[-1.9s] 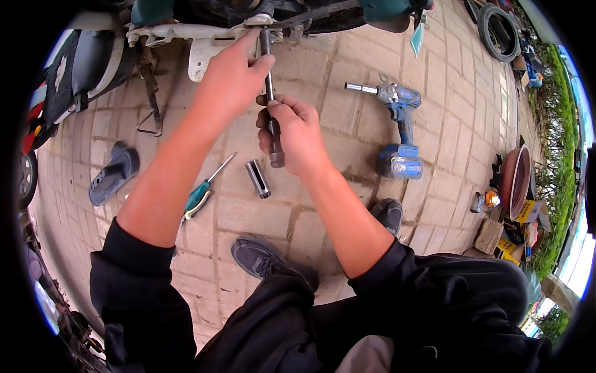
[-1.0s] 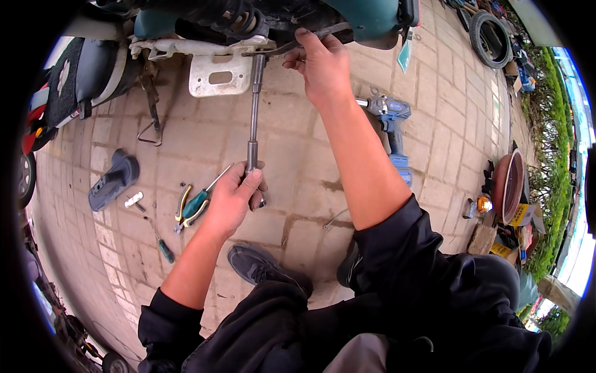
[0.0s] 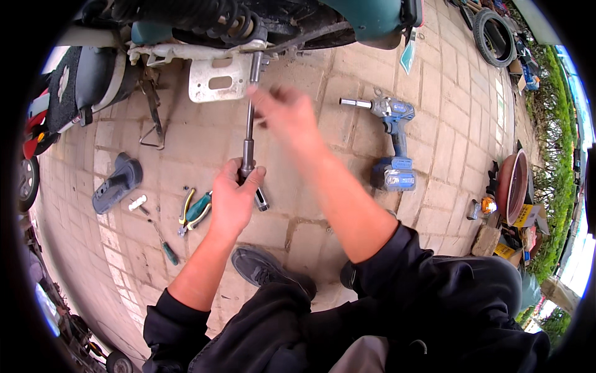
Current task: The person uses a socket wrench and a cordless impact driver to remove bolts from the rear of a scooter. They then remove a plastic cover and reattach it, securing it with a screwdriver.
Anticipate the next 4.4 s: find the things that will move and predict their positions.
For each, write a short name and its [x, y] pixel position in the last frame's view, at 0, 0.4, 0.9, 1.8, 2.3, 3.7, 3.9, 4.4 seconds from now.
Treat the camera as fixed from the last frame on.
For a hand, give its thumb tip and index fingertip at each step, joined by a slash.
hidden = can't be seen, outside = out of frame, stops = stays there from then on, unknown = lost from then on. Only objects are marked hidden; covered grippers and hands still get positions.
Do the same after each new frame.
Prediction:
long steel socket wrench extension: [250, 117] [251, 115] [255, 115] [260, 115] [261, 119] [249, 135] [229, 171] [221, 181]
small dark bolt: [185, 188] [185, 188] [185, 188] [185, 188] [185, 188] [185, 186] [184, 172] [182, 153]
left hand: [261, 170]/[253, 170] [256, 173]/[253, 170] [255, 176]/[261, 174] [262, 181]/[261, 172] [259, 175]/[266, 173] [187, 188]/[185, 184] [183, 173]/[185, 173] [175, 155]/[184, 151]
right hand: [256, 92]/[261, 102] [250, 98]/[243, 107] [259, 93]/[243, 109] [261, 102]/[253, 117] [266, 100]/[256, 118] [246, 122]/[240, 139] [225, 170]/[234, 182] [220, 185]/[234, 191]

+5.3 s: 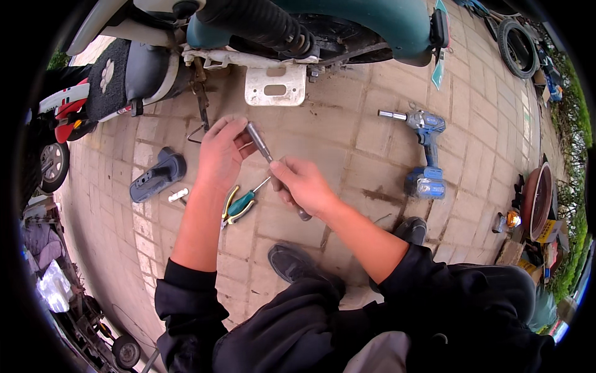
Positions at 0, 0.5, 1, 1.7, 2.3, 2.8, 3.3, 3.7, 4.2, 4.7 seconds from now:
long steel socket wrench extension: [276, 170] [306, 125] [306, 121] [310, 124] [310, 130] [312, 129] [305, 124] [295, 126] stops
left hand: [242, 118]/[247, 119] [303, 86]/[298, 81] [303, 82]/[297, 74] [305, 88]/[303, 68] [307, 91]/[307, 74] [308, 95]/[306, 71] [294, 178]/[307, 178] [304, 177]/[295, 172] [298, 174]/[299, 172] [305, 176]/[301, 172]
right hand: [274, 162]/[277, 177] [305, 113]/[300, 129] [306, 108]/[302, 123] [314, 111]/[309, 127] [315, 110]/[309, 119] [316, 106]/[311, 118] [310, 104]/[302, 119] [338, 84]/[327, 93] [375, 62]/[373, 59] [389, 65]/[383, 60]

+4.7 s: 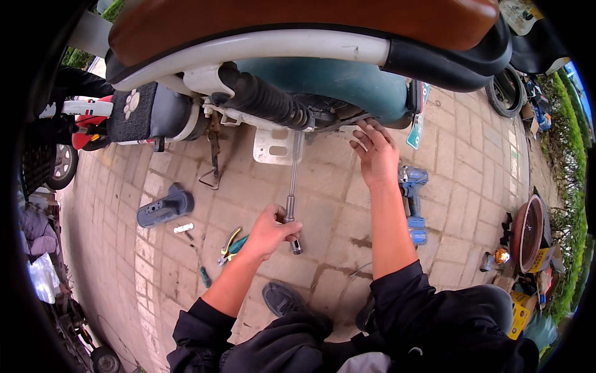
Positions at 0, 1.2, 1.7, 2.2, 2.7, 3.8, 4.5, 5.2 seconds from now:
long steel socket wrench extension: [293, 179] hidden hidden [274, 171] [274, 170] [272, 176] [290, 179] [285, 181]
left hand: [298, 223]/[294, 219] [285, 219]/[288, 213] [276, 216]/[274, 214] [271, 215]/[271, 210] [272, 217]/[276, 211] [269, 211]/[273, 210] [277, 216]/[285, 215] [286, 216]/[287, 215]
right hand: [371, 129]/[367, 124] [279, 188]/[278, 194] [273, 183]/[270, 186] [272, 180]/[268, 185] [271, 182]/[268, 188] [267, 182]/[266, 188] [287, 181]/[285, 186] [282, 181]/[283, 186]

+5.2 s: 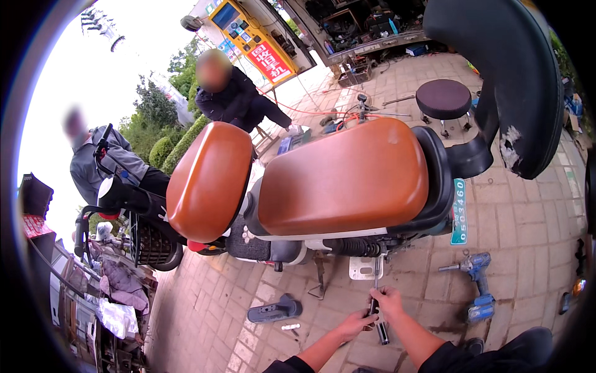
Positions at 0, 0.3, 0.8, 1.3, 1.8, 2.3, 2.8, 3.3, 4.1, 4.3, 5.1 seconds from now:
right hand: [373, 290]/[374, 294] [374, 291]/[370, 295] [371, 290]/[372, 294] [373, 289]/[369, 295] [373, 288]/[371, 295] [372, 289]/[370, 294] [372, 289]/[370, 293] [373, 289]/[370, 294] [377, 278]/[372, 291] [378, 277]/[374, 291] [383, 279]/[379, 293]

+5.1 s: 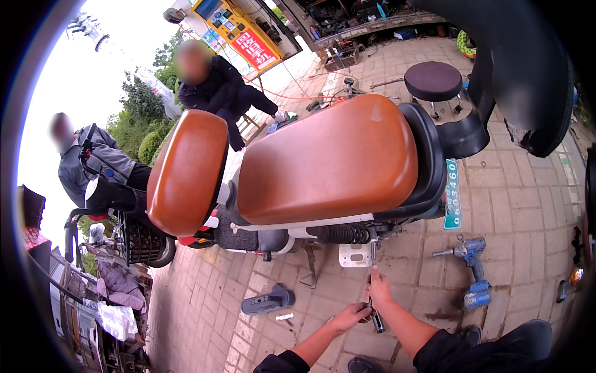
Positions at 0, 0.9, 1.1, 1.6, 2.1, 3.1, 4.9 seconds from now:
left hand: [370, 309]/[374, 312] [369, 311]/[374, 313] [369, 313]/[375, 315] [373, 310]/[381, 311] [379, 311]/[385, 309] [351, 304]/[359, 303] [380, 306]/[374, 304]

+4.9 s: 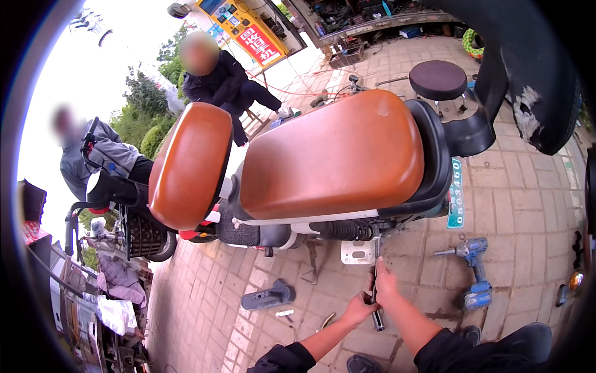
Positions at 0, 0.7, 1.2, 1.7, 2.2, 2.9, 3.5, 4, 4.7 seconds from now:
long steel socket wrench extension: [376, 270] [377, 270] [376, 271] [375, 271] [374, 272] [378, 270] [377, 271] [401, 316] [373, 295]
blue cordless impact driver: [477, 267] [477, 267] [477, 267] [477, 267] [477, 267] [477, 267] [477, 267] [477, 268] [427, 287]
left hand: [381, 304]/[375, 301] [376, 303]/[381, 303] [376, 302]/[381, 301] [378, 302]/[374, 301] [376, 305]/[371, 302] [377, 302]/[381, 302] [378, 300]/[378, 302] [387, 335]/[389, 334] [383, 296]/[384, 294]
right hand: [379, 257]/[370, 271] [381, 256]/[375, 272] [380, 256]/[374, 274] [379, 258]/[371, 273] [377, 258]/[367, 272] [380, 255]/[376, 273] [378, 256]/[370, 272] [474, 263]/[485, 259] [422, 297]/[420, 285]

